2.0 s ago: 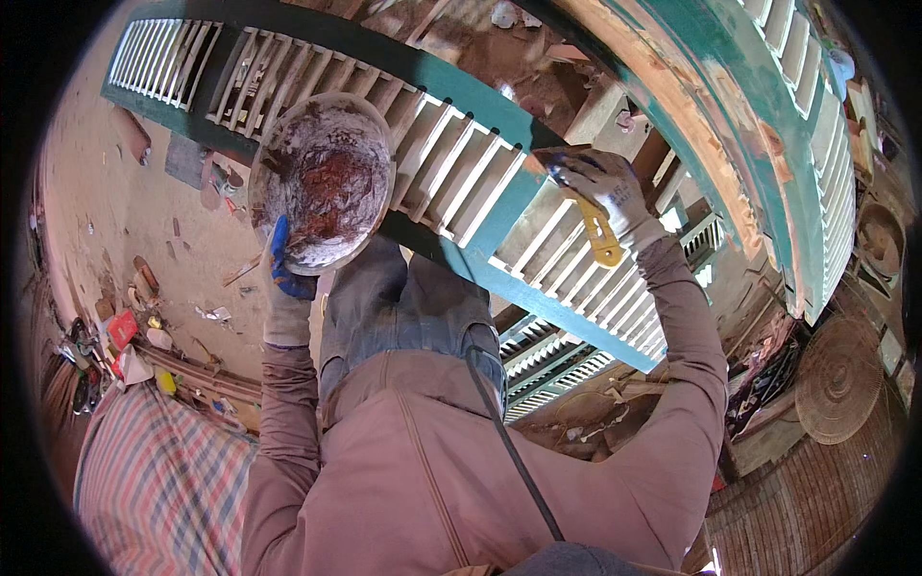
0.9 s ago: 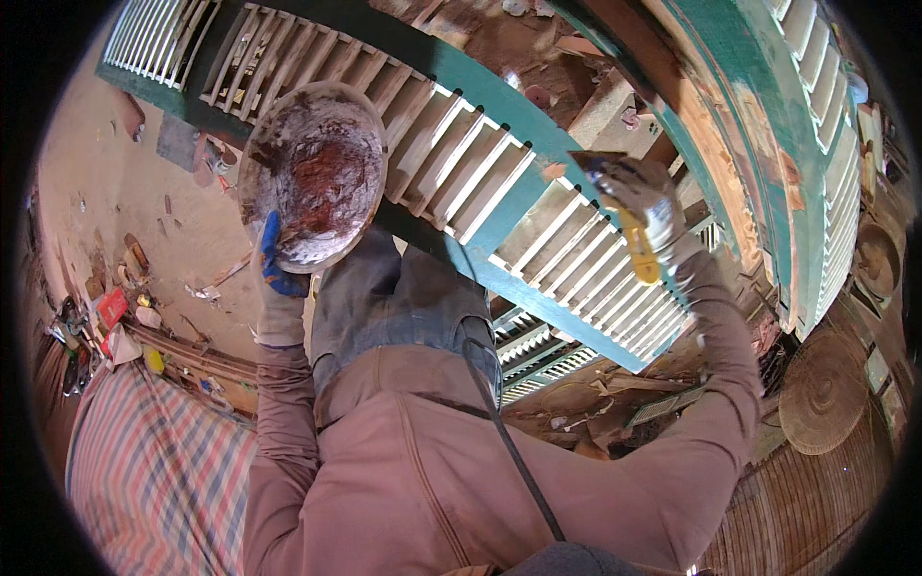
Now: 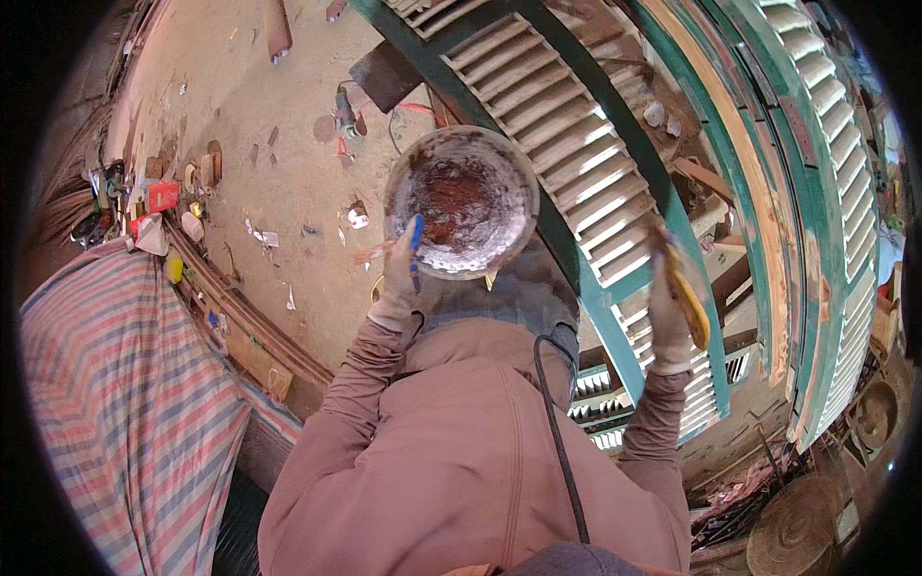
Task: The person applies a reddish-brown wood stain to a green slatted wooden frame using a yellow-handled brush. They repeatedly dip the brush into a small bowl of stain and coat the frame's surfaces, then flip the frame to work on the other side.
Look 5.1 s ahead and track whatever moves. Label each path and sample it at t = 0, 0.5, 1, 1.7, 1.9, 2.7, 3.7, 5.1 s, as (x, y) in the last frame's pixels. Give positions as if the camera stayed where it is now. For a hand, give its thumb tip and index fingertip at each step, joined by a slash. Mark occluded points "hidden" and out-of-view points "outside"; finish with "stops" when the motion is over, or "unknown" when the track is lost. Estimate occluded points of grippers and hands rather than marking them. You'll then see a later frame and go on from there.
metal bowl of reddish-brown filler: (461, 202) (409, 168) (409, 149) (394, 62) (371, 63) (369, 36) (437, 37) (407, 53)
yellow-handled putty knife: (678, 285) (362, 189) (355, 145) (533, 52) (570, 38) (430, 30) (526, 20) (561, 35)
wooden stirring stick: (375, 252) (330, 230) (321, 172) (315, 99) (294, 101) hidden (350, 73) (326, 104)
left hand: (408, 232)/(415, 214) (359, 204)/(367, 183) (356, 180)/(351, 153) (341, 80)/(361, 77) (323, 81)/(347, 75) (333, 49)/(329, 29) (381, 49)/(387, 48) (349, 84)/(370, 77)
right hand: (660, 258)/(665, 238) (373, 186)/(383, 187) (359, 155)/(368, 151) (495, 54)/(507, 40) (544, 34)/(553, 25) (395, 35)/(413, 37) (513, 40)/(493, 19) (548, 34)/(530, 16)

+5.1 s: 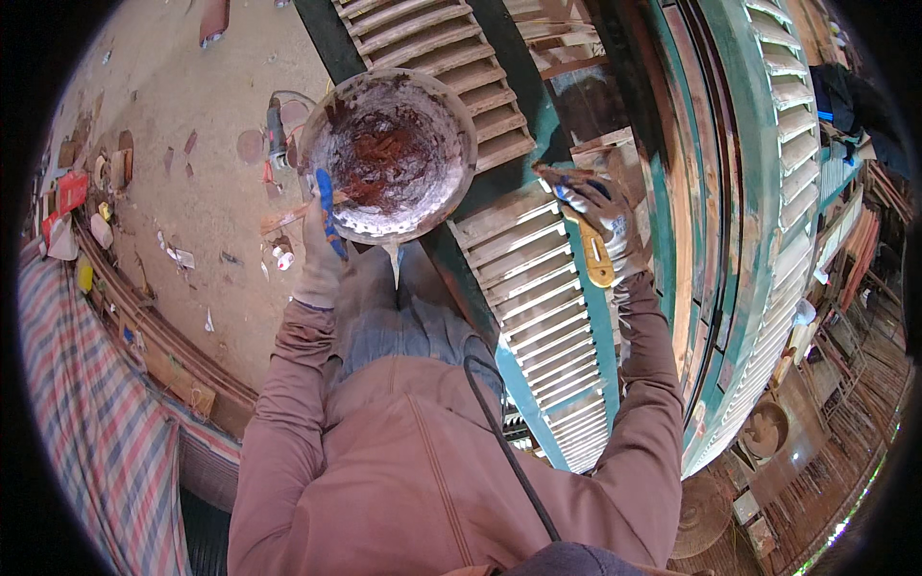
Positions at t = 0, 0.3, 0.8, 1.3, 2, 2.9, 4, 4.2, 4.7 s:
metal bowl of reddish-brown filler: (388, 156) (387, 154) (386, 154) (387, 154) (308, 187) (233, 162) (177, 147) (187, 108) outside
yellow-handled putty knife: (581, 223) (557, 231) (551, 235) (583, 221) (568, 217) (451, 238) (342, 140) (330, 85) outside
wooden stirring stick: (282, 219) (282, 219) (282, 218) (283, 216) (236, 268) (165, 225) (128, 207) (133, 167) (135, 40)
left hand: (312, 193)/(336, 180) (308, 190)/(329, 174) (312, 191)/(328, 175) (310, 194)/(331, 176) (254, 238)/(270, 215) (183, 209)/(198, 186) (140, 181)/(164, 165) (146, 139)/(169, 126) (161, 11)/(188, 4)
right hand: (565, 205)/(559, 186) (549, 210)/(538, 195) (540, 221)/(534, 197) (556, 204)/(556, 186) (559, 198)/(553, 174) (435, 235)/(467, 219) (324, 126)/(344, 117) (308, 75)/(328, 57) outside

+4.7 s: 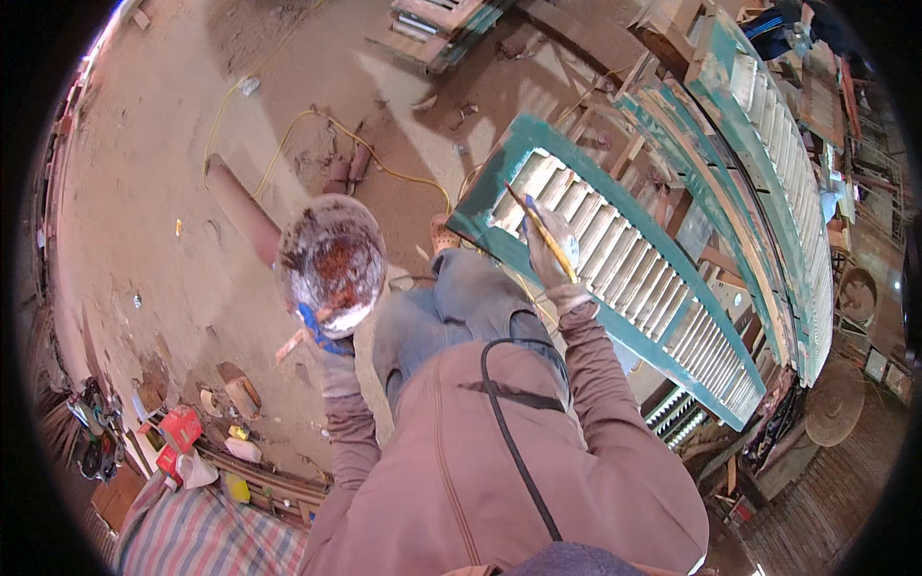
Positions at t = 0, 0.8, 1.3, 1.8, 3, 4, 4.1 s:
metal bowl of reddish-brown filler: (331, 265) (323, 151) (320, 131) (332, 135) (629, 262) (631, 271) (631, 271)
yellow-handled putty knife: (542, 232) (461, 264) (443, 267) (410, 266) (515, 414) (395, 278) (400, 278)
wooden stirring stick: (291, 344) (238, 171) (241, 136) (245, 124) (580, 199) (606, 249) (606, 249)
left hand: (300, 306)/(319, 283) (271, 166)/(294, 162) (281, 134)/(304, 143) (293, 123)/(315, 129) (599, 202)/(581, 211) (503, 248)/(551, 245) (506, 247)/(550, 248)
right hand: (528, 220)/(529, 198) (470, 256)/(475, 231) (453, 254)/(460, 231) (411, 259)/(426, 237) (523, 403)/(526, 386) (395, 258)/(408, 254) (409, 261)/(424, 263)

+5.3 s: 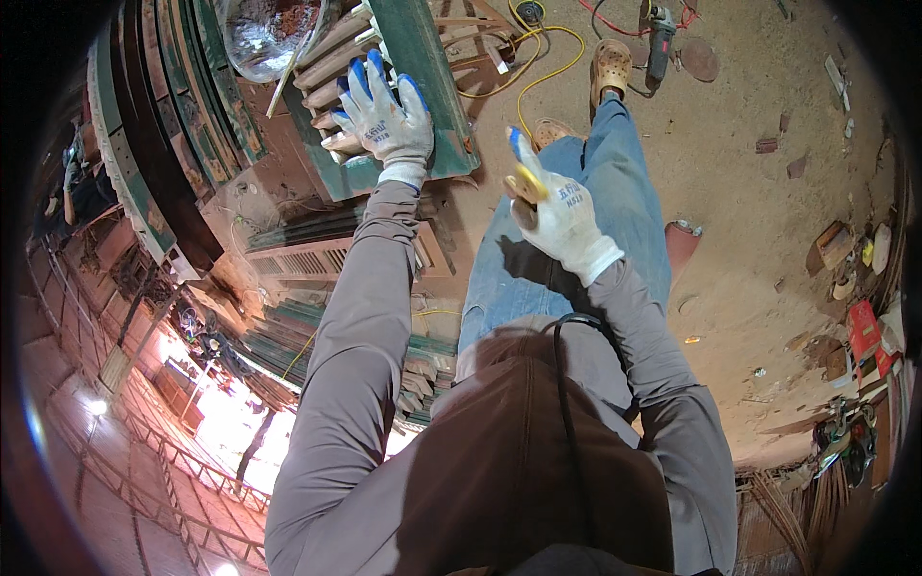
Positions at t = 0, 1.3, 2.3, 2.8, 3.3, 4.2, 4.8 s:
yellow-handled putty knife: (527, 181) (510, 172) (519, 171) (511, 160) (518, 200) outside outside
left hand: (410, 79)/(374, 52) (408, 81)/(371, 56) (405, 83)/(371, 59) (406, 84)/(370, 59) (406, 90)/(371, 65) outside outside
right hand: (517, 203)/(517, 137) (500, 197)/(503, 188) (509, 189)/(510, 181) (505, 186)/(505, 180) (513, 210)/(512, 202) (436, 4)/outside (448, 7)/outside

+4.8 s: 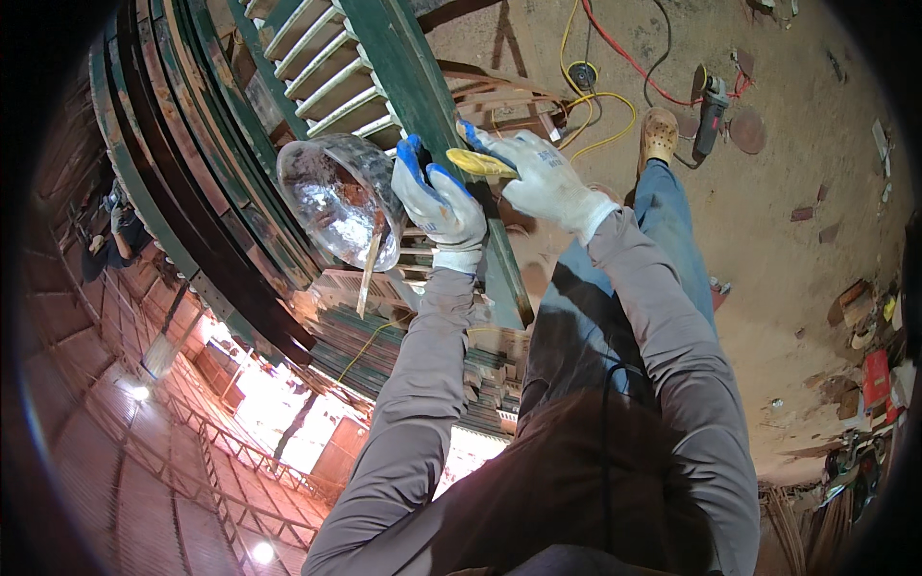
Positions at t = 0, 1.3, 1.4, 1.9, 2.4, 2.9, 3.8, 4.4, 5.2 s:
metal bowl of reddish-brown filler: (340, 202) (340, 202) (340, 202) (340, 202) (368, 208) (318, 184) outside stops
yellow-handled putty knife: (483, 164) (503, 133) (500, 97) outside (428, 29) (391, 7) outside outside (413, 13)
wooden stirring stick: (369, 269) (369, 269) (369, 269) (369, 269) (375, 262) (332, 259) (258, 54) stops
left hand: (434, 170)/(398, 147) (441, 166)/(410, 142) (442, 165)/(414, 140) (457, 176)/(438, 154) (418, 279)/(428, 248) (376, 241)/(384, 217) (289, 129)/(319, 103) (302, 116)/(320, 110) (304, 112)/(321, 109)
right hand: (510, 181)/(477, 138) (524, 164)/(491, 115) (511, 138)/(483, 85) outside (460, 31)/outside (432, 4)/outside outside outside (432, 28)/(406, 0)

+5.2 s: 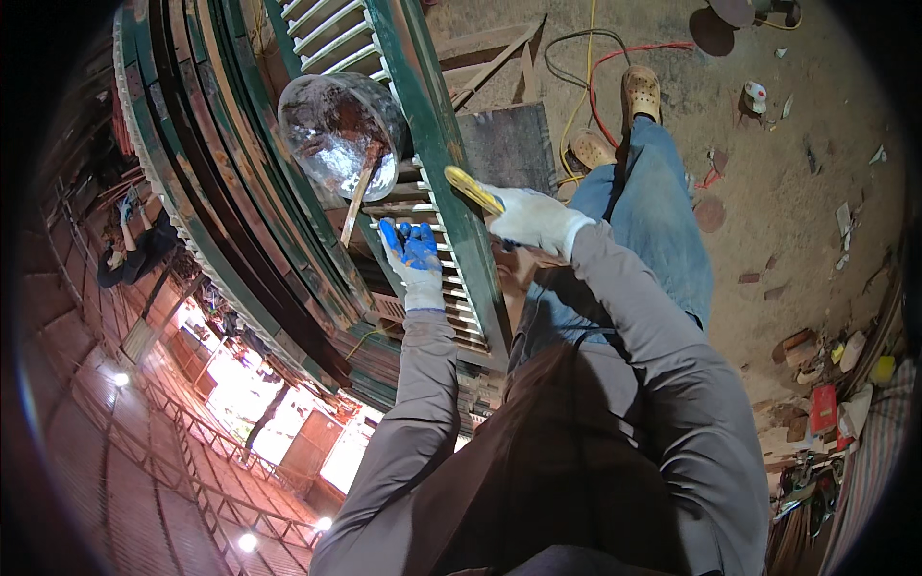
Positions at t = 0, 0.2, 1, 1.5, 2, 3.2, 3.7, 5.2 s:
metal bowl of reddish-brown filler: (341, 137) (341, 137) (341, 137) (343, 130) (342, 130) outside outside (331, 6)
yellow-handled putty knife: (478, 193) (462, 162) (478, 185) (500, 113) outside (399, 27) outside outside
wooden stirring stick: (359, 197) (359, 197) (359, 197) (361, 195) (354, 205) (350, 76) (352, 66) (328, 83)
left hand: (379, 227)/(392, 225) (380, 226)/(391, 225) (389, 231)/(392, 213) (393, 166)/(398, 149) (393, 180)/(396, 164) (417, 32)/(383, 31) (385, 54)/(369, 68) (373, 64)/(355, 78)
right hand: (492, 219)/(471, 171) (481, 203)/(468, 147) (475, 211)/(468, 168) (500, 149)/(502, 124) outside (373, 6)/(379, 5) outside outside

